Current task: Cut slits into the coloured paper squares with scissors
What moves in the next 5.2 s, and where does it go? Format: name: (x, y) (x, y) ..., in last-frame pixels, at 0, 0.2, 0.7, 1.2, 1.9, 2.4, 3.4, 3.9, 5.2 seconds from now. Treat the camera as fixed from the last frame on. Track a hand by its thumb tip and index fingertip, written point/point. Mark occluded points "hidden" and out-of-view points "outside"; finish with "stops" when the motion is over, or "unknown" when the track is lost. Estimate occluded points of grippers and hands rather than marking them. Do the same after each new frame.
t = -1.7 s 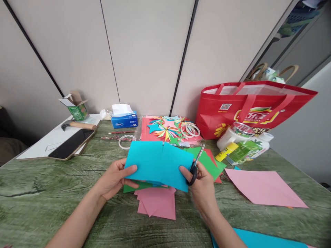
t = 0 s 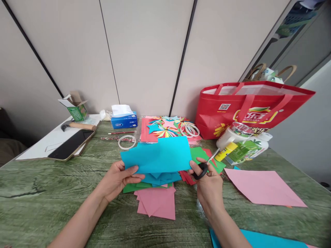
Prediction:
black-handled scissors: (204, 167) (213, 171) (192, 169) (170, 185) (168, 188) (169, 186) stops
blue paper sheet: (156, 156) (155, 153) (158, 158) (145, 140) (155, 147) (158, 150) stops
left hand: (139, 169)/(140, 166) (140, 167)/(139, 165) (143, 169)/(144, 166) (133, 159)/(128, 157) (138, 164)/(139, 164) (142, 167)/(144, 166) (141, 167)/(143, 168) (141, 167)/(143, 169) (141, 166)/(143, 170)
right hand: (194, 161)/(199, 157) (199, 162)/(205, 160) (179, 170)/(183, 164) (160, 191)/(164, 179) (160, 196)/(158, 183) (161, 192)/(159, 182) (160, 195)/(159, 181) (160, 195)/(159, 182) (158, 192)/(161, 185)

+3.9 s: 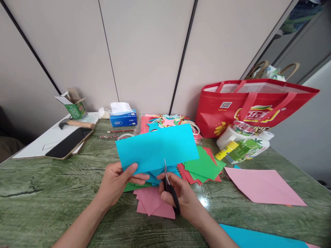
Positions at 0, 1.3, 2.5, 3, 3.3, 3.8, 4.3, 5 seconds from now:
blue paper sheet: (157, 149) (157, 149) (151, 154) (151, 154) (151, 154) (151, 154) (150, 154) (153, 156)
left hand: (140, 166)/(142, 168) (140, 166)/(142, 170) (143, 167)/(143, 174) (142, 168)/(144, 175) (143, 168)/(144, 174) stops

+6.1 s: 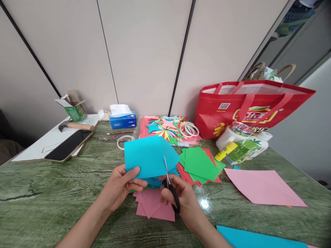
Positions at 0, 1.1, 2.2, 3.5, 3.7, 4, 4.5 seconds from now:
black-handled scissors: (169, 184) (169, 184) (169, 184) (169, 186) (168, 196) (180, 177) (210, 160)
blue paper sheet: (149, 158) (149, 158) (148, 158) (136, 153) (135, 153) (143, 158) (189, 158)
left hand: (142, 170)/(142, 170) (142, 170)/(143, 168) (142, 170)/(143, 170) (135, 164)/(134, 173) (135, 163)/(133, 170) (140, 167)/(139, 174) (141, 172)/(146, 163)
right hand: (160, 191)/(159, 181) (159, 191)/(159, 183) (160, 189)/(159, 186) (159, 193)/(158, 187) (160, 208)/(156, 189) (168, 179)/(171, 171) (205, 162)/(211, 152)

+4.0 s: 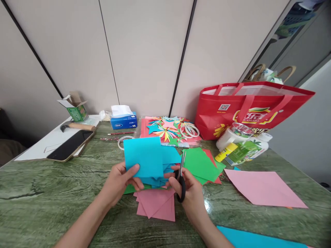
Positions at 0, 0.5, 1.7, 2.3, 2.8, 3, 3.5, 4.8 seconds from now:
black-handled scissors: (180, 177) (210, 160) (182, 170) (203, 164) (205, 163) (189, 168) (192, 169) (201, 166)
blue paper sheet: (144, 158) (189, 158) (187, 159) (180, 159) (188, 169) (192, 158) stops
blue paper sheet: hidden (148, 154) (152, 166) (149, 161) (152, 159) (155, 164) (162, 172) (153, 179)
left hand: (141, 167)/(140, 174) (142, 171)/(147, 163) (136, 177)/(148, 169) (143, 175)/(146, 174) (137, 174)/(146, 170) (138, 175)/(146, 172) (142, 174)/(144, 176) (137, 169)/(140, 152)
right hand: (168, 179)/(171, 172) (206, 162)/(211, 152) (176, 170)/(179, 164) (193, 161)/(200, 158) (195, 159)/(200, 159) (180, 167)/(185, 165) (179, 171)/(186, 165) (189, 165)/(190, 159)

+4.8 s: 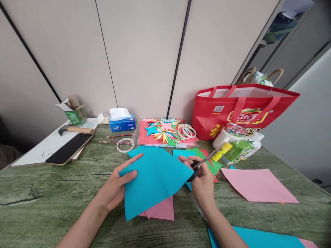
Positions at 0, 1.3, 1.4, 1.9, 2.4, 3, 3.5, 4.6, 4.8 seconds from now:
black-handled scissors: (198, 165) (192, 166) (191, 167) (201, 164) (181, 174) (167, 188) stops
blue paper sheet: (153, 179) (153, 168) (154, 168) (160, 169) (139, 144) (153, 154) stops
left hand: (137, 170)/(139, 153) (138, 165)/(142, 158) (138, 166)/(143, 159) (140, 170)/(145, 167) (126, 156)/(126, 149) (136, 165)/(138, 162) (137, 166)/(138, 166) stops
right hand: (186, 165)/(187, 159) (180, 167)/(184, 157) (178, 168)/(182, 158) (187, 162)/(194, 152) (172, 179)/(172, 169) (159, 196)/(156, 185) (159, 196)/(157, 185) (158, 193)/(158, 188) (158, 193)/(158, 188)

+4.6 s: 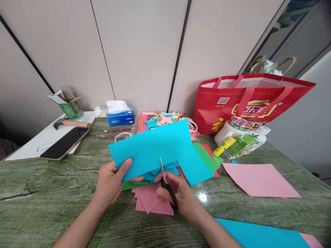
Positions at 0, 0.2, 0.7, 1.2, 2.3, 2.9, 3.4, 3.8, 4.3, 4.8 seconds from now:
blue paper sheet: (151, 149) (151, 149) (151, 149) (155, 153) (155, 152) (159, 157) (159, 156) (158, 156) (156, 157) (159, 159)
left hand: (133, 162)/(134, 161) (133, 162)/(134, 162) (132, 161)/(134, 163) (134, 163)/(135, 165) (134, 164)/(136, 166) (137, 167)/(139, 168) (136, 168)/(139, 169) (136, 167)/(139, 169) (136, 166)/(138, 167) (140, 167)/(140, 171)

